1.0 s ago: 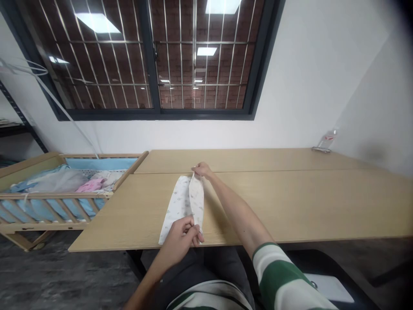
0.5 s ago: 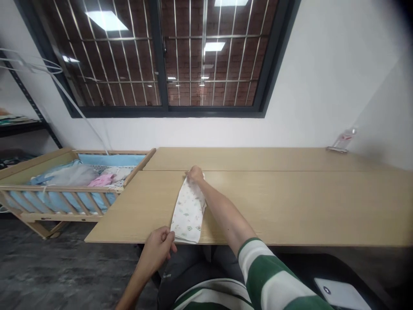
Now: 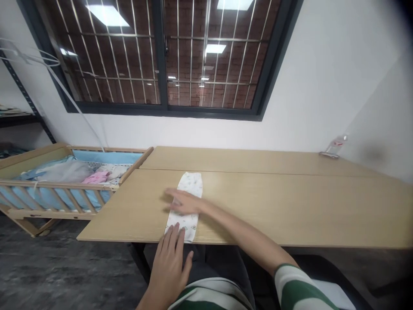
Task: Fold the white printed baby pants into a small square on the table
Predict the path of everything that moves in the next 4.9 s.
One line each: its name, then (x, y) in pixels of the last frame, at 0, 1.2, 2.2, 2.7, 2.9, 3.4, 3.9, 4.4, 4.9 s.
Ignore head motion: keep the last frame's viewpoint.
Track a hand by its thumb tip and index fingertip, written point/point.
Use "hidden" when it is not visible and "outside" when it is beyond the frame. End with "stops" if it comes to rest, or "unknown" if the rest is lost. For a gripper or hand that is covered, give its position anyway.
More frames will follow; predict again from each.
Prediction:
white printed baby pants: (186, 207) (190, 208) (198, 213) (203, 211) (200, 206) (200, 204) (200, 201) (199, 206) (198, 205)
left hand: (187, 249)/(185, 229) (195, 250)/(194, 234) (183, 247)/(192, 244) (189, 217)/(191, 214) (191, 184)/(191, 186) (195, 188)/(192, 183) (204, 232)/(197, 221) (205, 231)/(199, 215) (191, 222)/(192, 216)
right hand: (168, 205)/(164, 192) (189, 182)/(186, 177) (214, 248)/(200, 237) (214, 222)/(211, 221) (208, 194)/(212, 195) (208, 186)/(208, 182) (183, 220)/(175, 210) (191, 194)/(188, 184) (194, 195)/(193, 185)

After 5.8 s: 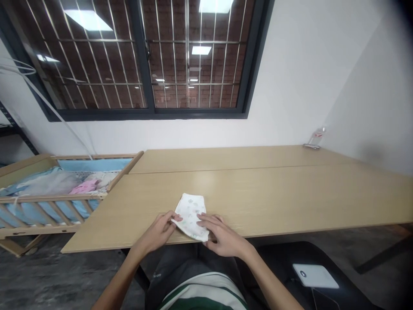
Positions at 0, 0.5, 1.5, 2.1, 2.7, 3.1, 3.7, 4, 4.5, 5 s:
white printed baby pants: (192, 217) (192, 203) (190, 203) (192, 202) (191, 193) (192, 205) stops
left hand: (174, 222)/(180, 220) (179, 193)/(179, 191) (192, 208)/(184, 194) (187, 213)/(188, 202) (183, 196)/(179, 191) (184, 210)/(182, 205) (203, 231)/(197, 219) (203, 228)/(197, 213) (202, 227)/(196, 213) (182, 207)/(177, 209)
right hand: (208, 240)/(196, 224) (203, 201)/(205, 195) (195, 207)/(195, 194) (201, 213)/(196, 198) (199, 183)/(198, 173) (191, 192)/(192, 185) (182, 221)/(171, 215) (188, 207)/(179, 201) (188, 197)/(184, 189) (195, 186)/(192, 184)

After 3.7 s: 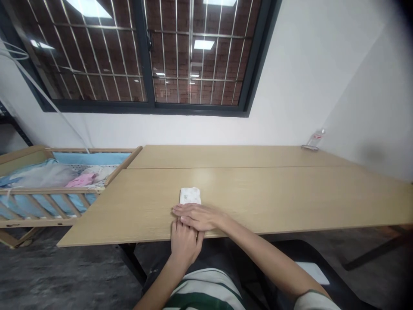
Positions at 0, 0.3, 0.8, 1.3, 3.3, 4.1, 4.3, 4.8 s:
white printed baby pants: (190, 201) (190, 202) (191, 203) (190, 202) (123, 290) (82, 289) (76, 280) (164, 211)
left hand: (201, 228)/(196, 217) (202, 226)/(196, 211) (201, 225)/(195, 210) (181, 204)/(176, 206) (121, 282)/(119, 290) unknown
right hand: (181, 219)/(169, 212) (187, 205)/(178, 199) (187, 195)/(183, 187) (194, 184)/(192, 182) (130, 261)/(132, 268) (124, 274)/(115, 273) (126, 260)/(117, 255) (203, 176)/(199, 169)

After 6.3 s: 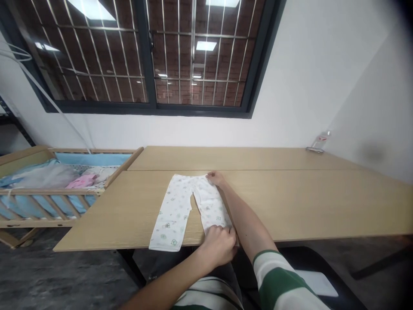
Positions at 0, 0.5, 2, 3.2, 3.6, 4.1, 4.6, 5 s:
white printed baby pants: (192, 207) (185, 206) (174, 208) (186, 206) (189, 206) (191, 211) (194, 207) (194, 196)
left hand: (238, 249)/(232, 238) (212, 229)/(204, 237) (168, 255)/(178, 243) (181, 249)/(191, 237) (188, 245)/(191, 234) (174, 251)/(189, 247) (183, 226)/(189, 219) (188, 175)/(189, 175)
right hand: (207, 176)/(208, 176) (201, 167)/(203, 164) (155, 241)/(143, 228) (183, 183)/(180, 178) (189, 192)/(186, 190) (206, 249)/(195, 243) (213, 224)/(204, 211) (202, 179)/(202, 175)

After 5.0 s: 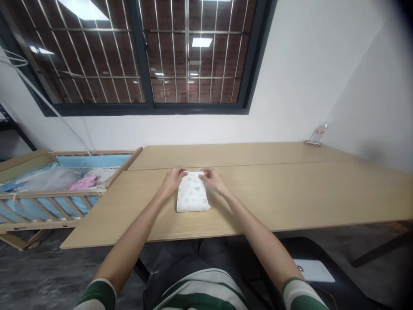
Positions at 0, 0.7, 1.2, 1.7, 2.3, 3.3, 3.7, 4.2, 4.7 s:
left hand: (186, 172)/(187, 173) (198, 208)/(192, 200) (201, 221)/(194, 208) (195, 218)/(192, 207) (182, 205)/(184, 206) (181, 192)/(177, 190) (201, 199)/(190, 187) (189, 201)/(178, 190) (193, 204)/(191, 192)
right hand: (200, 175)/(200, 172) (191, 183)/(188, 174) (184, 200)/(178, 193) (188, 189)/(184, 182) (202, 215)/(196, 207) (202, 187)/(206, 181) (191, 198)/(189, 186) (195, 196)/(196, 182) (198, 202)/(195, 189)

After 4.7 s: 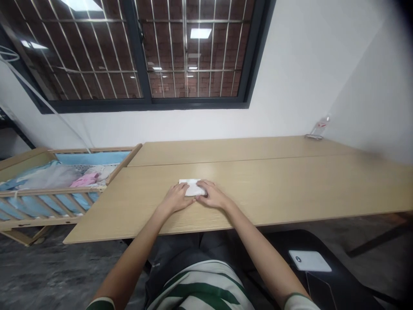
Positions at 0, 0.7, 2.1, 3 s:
left hand: (194, 199)/(191, 187) (185, 176)/(186, 176) (206, 210)/(195, 199) (185, 194)/(177, 196)
right hand: (198, 197)/(195, 184) (200, 168)/(199, 166) (189, 199)/(181, 192) (203, 169)/(199, 167)

